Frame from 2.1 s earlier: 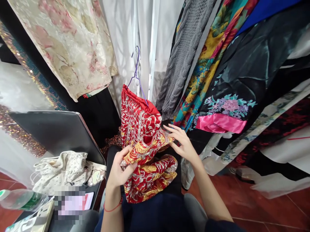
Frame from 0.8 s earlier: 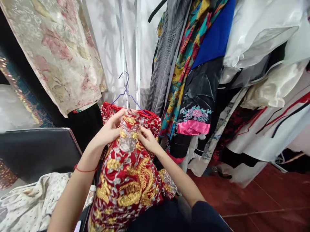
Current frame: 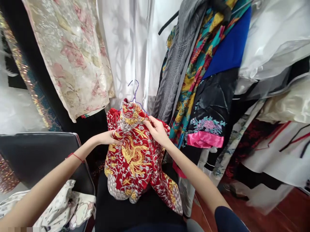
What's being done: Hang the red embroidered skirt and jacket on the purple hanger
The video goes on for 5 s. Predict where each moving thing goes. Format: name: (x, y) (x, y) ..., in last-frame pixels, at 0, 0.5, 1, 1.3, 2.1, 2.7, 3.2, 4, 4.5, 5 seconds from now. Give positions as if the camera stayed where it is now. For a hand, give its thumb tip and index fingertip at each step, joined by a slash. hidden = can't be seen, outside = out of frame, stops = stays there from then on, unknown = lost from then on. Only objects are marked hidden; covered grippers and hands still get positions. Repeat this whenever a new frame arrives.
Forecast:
red and gold embroidered jacket: (133, 153) (87, 139) (46, 146) (44, 155) (53, 147) stops
red embroidered skirt: (114, 120) (114, 120) (114, 120) (114, 120) (131, 138) (136, 134) (135, 130) (133, 132) (138, 132) (141, 143)
left hand: (122, 145)/(125, 139) (52, 128)/(56, 129) outside/(6, 168) (41, 136)/(34, 122) (106, 118)/(104, 113) (124, 120)/(118, 127) (125, 128)/(120, 126) (115, 129)/(119, 125) (127, 122)/(119, 128) (128, 117)/(125, 118)
right hand: (144, 120)/(145, 125) (86, 121)/(82, 118) (63, 178)/(53, 181) (102, 149)/(103, 149) (117, 123)/(119, 131) (179, 127)/(179, 135) (138, 133)/(138, 135) (177, 120)/(178, 128) (126, 126)/(126, 129) (129, 126)/(131, 131)

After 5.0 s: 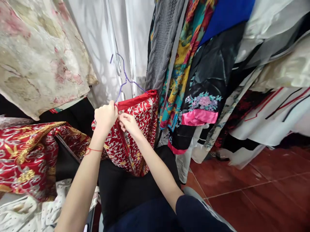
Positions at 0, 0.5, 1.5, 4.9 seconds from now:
red embroidered skirt: (133, 134) (133, 132) (133, 136) outside
right hand: (118, 116)/(121, 122) (125, 145)/(130, 146) (159, 100)/(158, 101) (40, 150)/(8, 140)

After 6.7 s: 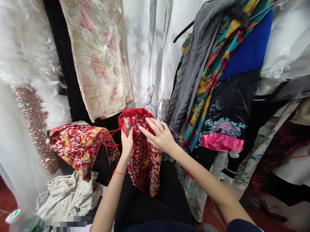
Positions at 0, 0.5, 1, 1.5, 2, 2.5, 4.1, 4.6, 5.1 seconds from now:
red embroidered skirt: (141, 150) (151, 154) (153, 155) (156, 153) (160, 151) (159, 146) (146, 135) (151, 143) (155, 142)
left hand: (132, 127)/(127, 121) (135, 134)/(131, 134) (123, 138)/(115, 134) (155, 127)/(154, 123) (158, 132)/(155, 133) (155, 133)/(157, 133) (114, 109)/(113, 110) (127, 116)/(123, 119) (127, 109)/(127, 111)
right hand: (149, 134)/(140, 127) (172, 135)/(168, 130) (177, 139)/(172, 138) (186, 137)/(182, 136) (195, 129)/(186, 126) (171, 113)/(166, 111) (172, 113)/(171, 110) (169, 116)/(166, 112) (172, 119)/(167, 116)

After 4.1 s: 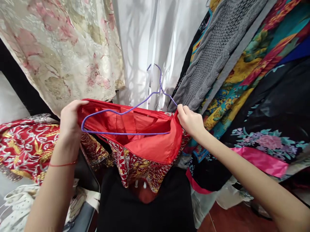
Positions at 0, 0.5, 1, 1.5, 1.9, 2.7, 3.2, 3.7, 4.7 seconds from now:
red embroidered skirt: (138, 145) (145, 157) (150, 155) (145, 159) (145, 158) (141, 156) (141, 155) (144, 154) (147, 149)
left hand: (87, 102)/(85, 103) (110, 114)/(101, 120) (111, 103)/(110, 106) (107, 108)/(102, 116) (108, 114)/(111, 116) (113, 114)/(115, 116) (114, 114)/(117, 114) (115, 111)/(117, 110) (116, 116)/(108, 112)
right hand: (179, 112)/(176, 107) (175, 117)/(169, 110) (178, 123)/(171, 116) (163, 150)/(153, 150) (136, 135)/(135, 130) (131, 120)/(127, 117) (126, 121)/(118, 116) (127, 109)/(119, 104) (116, 100)/(124, 102)

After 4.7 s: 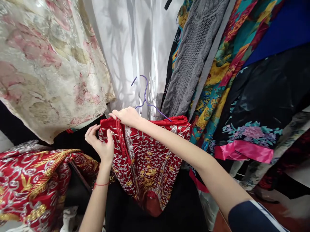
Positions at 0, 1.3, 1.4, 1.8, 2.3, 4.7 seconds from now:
left hand: (111, 131)/(103, 128) (131, 159)/(131, 161) (131, 158)/(131, 159) (130, 151)/(129, 153) (127, 154)/(127, 155) (126, 170)/(125, 162)
right hand: (110, 115)/(118, 115) (123, 117)/(127, 121) (123, 119)/(127, 123) (121, 123)/(120, 122) (117, 110)/(118, 125) (125, 163)/(126, 170)

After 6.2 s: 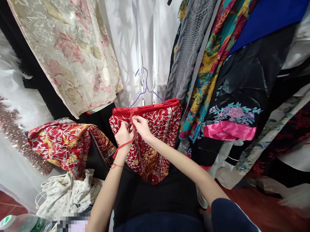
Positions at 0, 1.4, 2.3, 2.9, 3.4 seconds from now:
red embroidered skirt: (148, 139) (147, 141) (148, 137) (147, 135) (144, 133)
right hand: (130, 117)/(131, 119) (176, 101)/(174, 102) (158, 111)/(157, 110) (130, 115)/(131, 119) (129, 117)/(129, 122)

